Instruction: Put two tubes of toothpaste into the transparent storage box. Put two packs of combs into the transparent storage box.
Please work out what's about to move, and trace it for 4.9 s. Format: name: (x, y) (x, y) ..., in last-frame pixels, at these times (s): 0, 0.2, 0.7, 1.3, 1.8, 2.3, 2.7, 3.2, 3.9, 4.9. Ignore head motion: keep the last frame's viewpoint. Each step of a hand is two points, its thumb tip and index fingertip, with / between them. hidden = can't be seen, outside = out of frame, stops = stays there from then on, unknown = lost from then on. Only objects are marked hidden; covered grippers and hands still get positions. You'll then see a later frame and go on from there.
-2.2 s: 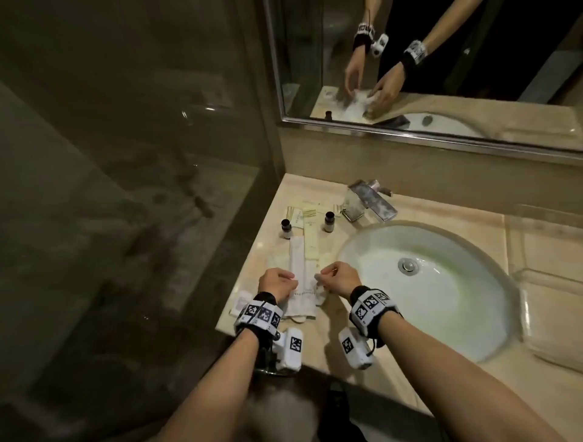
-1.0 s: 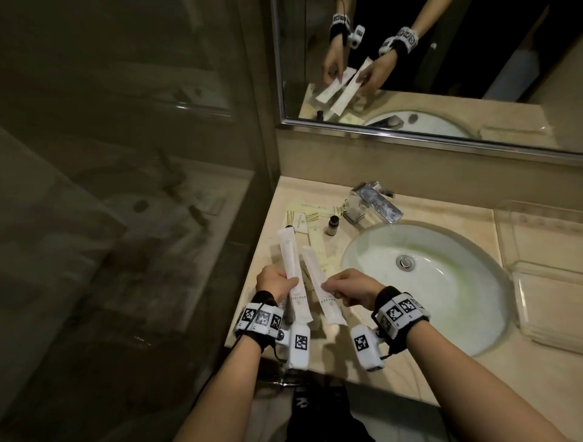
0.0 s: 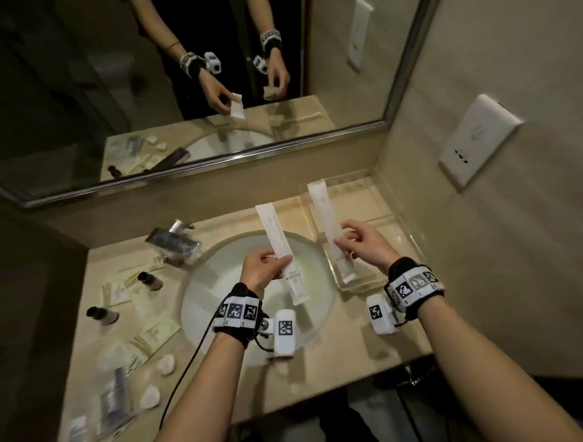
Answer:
long white toothpaste packet: (281, 253) (294, 252) (299, 253) (320, 247) (362, 254) (370, 270) stops
long white toothpaste packet: (332, 231) (356, 233) (365, 271) (374, 267) (374, 267) hidden hidden hidden hidden hidden
long cream comb packet: (142, 303) (142, 303) (142, 303) (142, 303) (142, 303) (142, 303) (142, 303) (142, 303) (142, 303) (92, 290)
left hand: (289, 260)/(283, 256) (304, 253)/(300, 254) (305, 248)/(308, 254) (327, 244)/(325, 247) (338, 252)/(322, 248) (347, 274)/(349, 262) (347, 269)/(350, 261) (246, 300)/(249, 294) (110, 383)/(108, 379) (65, 297)/(67, 301)
right hand: (336, 239)/(336, 230) (366, 243)/(361, 235) (372, 266)/(368, 261) (379, 247)/(375, 246) (387, 248)/(382, 244) (394, 261)/(387, 254) (390, 253)/(386, 248) (275, 258)/(275, 259) (148, 328)/(151, 327) (78, 307)/(96, 304)

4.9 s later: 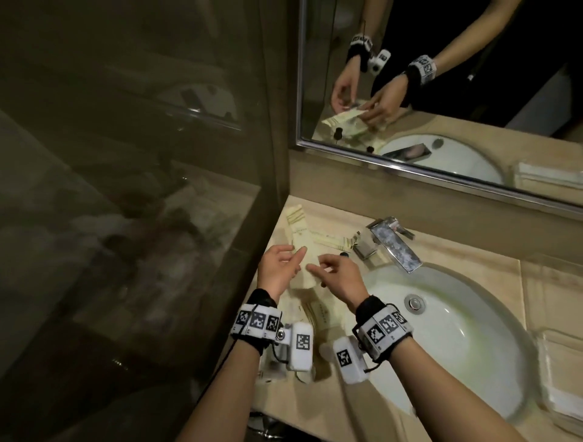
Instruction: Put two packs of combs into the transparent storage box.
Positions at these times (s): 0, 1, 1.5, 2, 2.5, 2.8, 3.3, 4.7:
long cream comb packet: (302, 244) (268, 245) (298, 233) (417, 250) (568, 316) (567, 330) (533, 328) (572, 356)
long cream comb packet: (330, 242) (312, 236) (337, 210) (506, 263) outside outside outside hidden
left hand: (303, 250)/(294, 249) (269, 247)/(268, 244) (303, 237)/(301, 232) (444, 267)/(438, 256) outside outside (578, 352)/(564, 337) (579, 359)/outside
right hand: (306, 264)/(314, 266) (331, 235)/(332, 232) (346, 217)/(344, 214) (515, 255)/(481, 255) outside outside outside outside

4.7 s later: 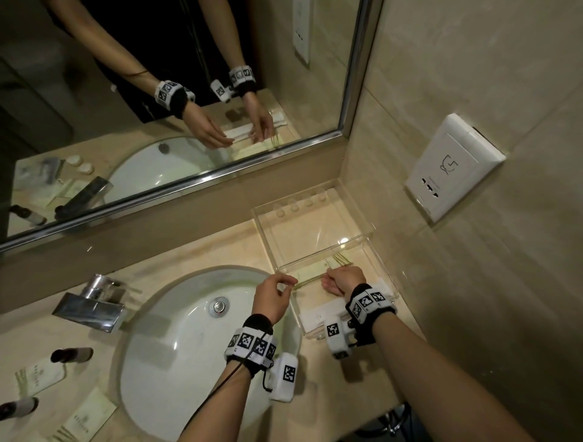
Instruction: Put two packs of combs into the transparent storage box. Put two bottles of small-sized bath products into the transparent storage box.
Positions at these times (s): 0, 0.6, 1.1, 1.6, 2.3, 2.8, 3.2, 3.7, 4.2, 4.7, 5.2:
small black-capped bottle: (18, 408) (18, 408) (18, 408) (18, 408) (18, 408) (16, 407) (26, 403) outside (173, 280) (302, 261) (318, 283)
small black-capped bottle: (72, 355) (72, 355) (72, 355) (72, 355) (72, 355) (69, 355) (77, 349) (29, 329) (226, 269) (352, 255) (365, 263)
left hand: (289, 285)/(296, 281) (301, 299)/(302, 281) (292, 291)/(297, 283) (189, 351)/(194, 344) outside outside (11, 414)/(1, 405) outside (170, 295)/(157, 277) (313, 268)/(305, 256) (325, 283)/(316, 276)
right hand: (326, 273)/(326, 278) (343, 265)/(351, 258) (343, 265)/(349, 261) (243, 307)/(244, 307) (76, 389)/(80, 387) (47, 378)/(64, 346) (56, 367)/(68, 344) outside/(8, 326) (213, 281)/(216, 262) (347, 260)/(360, 247) (361, 264)/(365, 255)

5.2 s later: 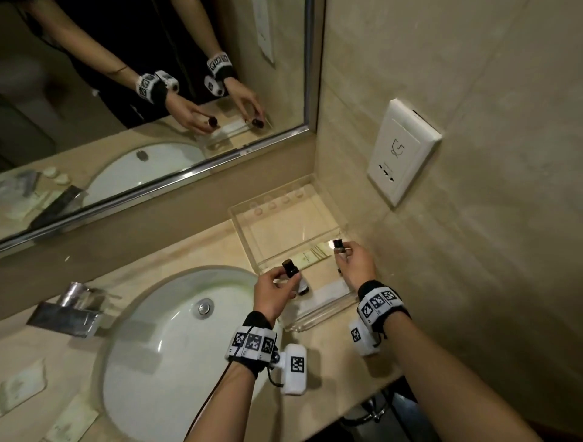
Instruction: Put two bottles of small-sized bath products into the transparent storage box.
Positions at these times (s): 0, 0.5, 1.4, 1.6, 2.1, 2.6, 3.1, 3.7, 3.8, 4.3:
small black-capped bottle: (295, 276) (296, 275) (297, 273) (296, 274) (305, 276) (307, 273) (315, 269) (334, 263) (336, 262) (338, 260)
left hand: (298, 275)/(292, 269) (299, 271)/(293, 266) (300, 270)/(293, 265) (300, 270)/(292, 265) (308, 270)/(302, 267) (305, 272)/(299, 268) (315, 266)/(307, 267) (319, 273)/(319, 267) (320, 272)/(321, 265) (335, 269)/(336, 259)
right hand: (336, 255)/(341, 246) (337, 270)/(345, 255) (337, 263)/(346, 252) (337, 262)/(346, 249) (346, 257)/(348, 248) (333, 254)/(331, 254) (316, 282)/(322, 263) (332, 271)/(339, 262) (334, 269)/(342, 260) (352, 272)/(351, 255)

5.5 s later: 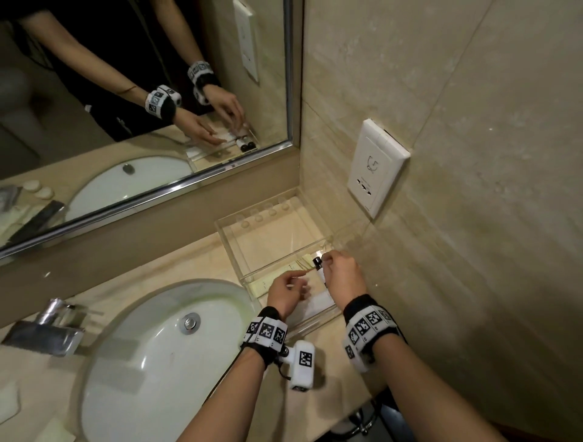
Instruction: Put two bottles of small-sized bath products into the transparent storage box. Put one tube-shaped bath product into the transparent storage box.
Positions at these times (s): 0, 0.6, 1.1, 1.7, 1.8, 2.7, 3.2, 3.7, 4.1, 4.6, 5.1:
translucent packet with dark blue item: hidden outside outside outside outside outside (174, 279) (239, 273) (281, 281) (280, 293) (279, 299)
small translucent packet with white tube: hidden outside outside outside outside outside (190, 335) (217, 317) (221, 306) (212, 315) (224, 304)
left hand: (301, 280)/(305, 275) (106, 384)/(117, 378) outside outside outside outside (166, 299)/(207, 304) (226, 289)/(235, 295) (233, 304)/(232, 295) (221, 315)/(222, 304) (229, 306)/(231, 288)
right hand: (328, 264)/(324, 261) (147, 340)/(143, 343) outside outside outside (14, 378)/(19, 382) (200, 274)/(189, 269) (255, 235)/(239, 252) (297, 265)/(297, 264) (297, 283)/(303, 283) (307, 289)/(320, 285)

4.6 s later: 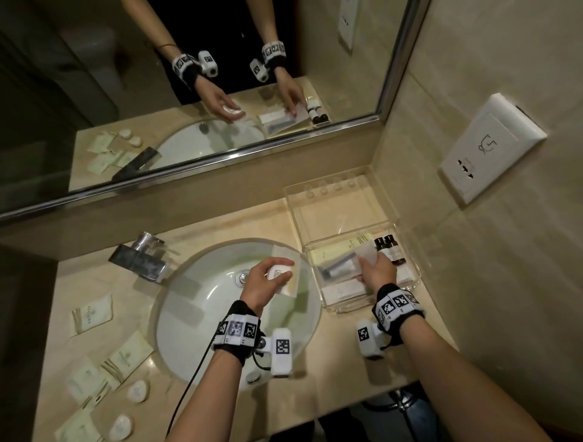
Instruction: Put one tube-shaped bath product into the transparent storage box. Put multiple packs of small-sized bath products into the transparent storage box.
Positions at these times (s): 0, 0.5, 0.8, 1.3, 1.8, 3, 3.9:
small translucent packet with white tube: (283, 272) (296, 263) (317, 258) (347, 247) (370, 257) (356, 265) (357, 264)
left hand: (290, 274)/(292, 264) (298, 267)/(302, 251) (317, 263)/(302, 244) (349, 256)/(343, 253) (363, 271)/(352, 254) (349, 270)/(347, 261) (257, 282)/(259, 283)
right hand: (359, 259)/(364, 260) (369, 266)/(382, 265) (351, 252)/(352, 253) (365, 240)/(360, 243) (389, 257)/(395, 251) (367, 262)/(362, 244) (288, 254)/(285, 248)

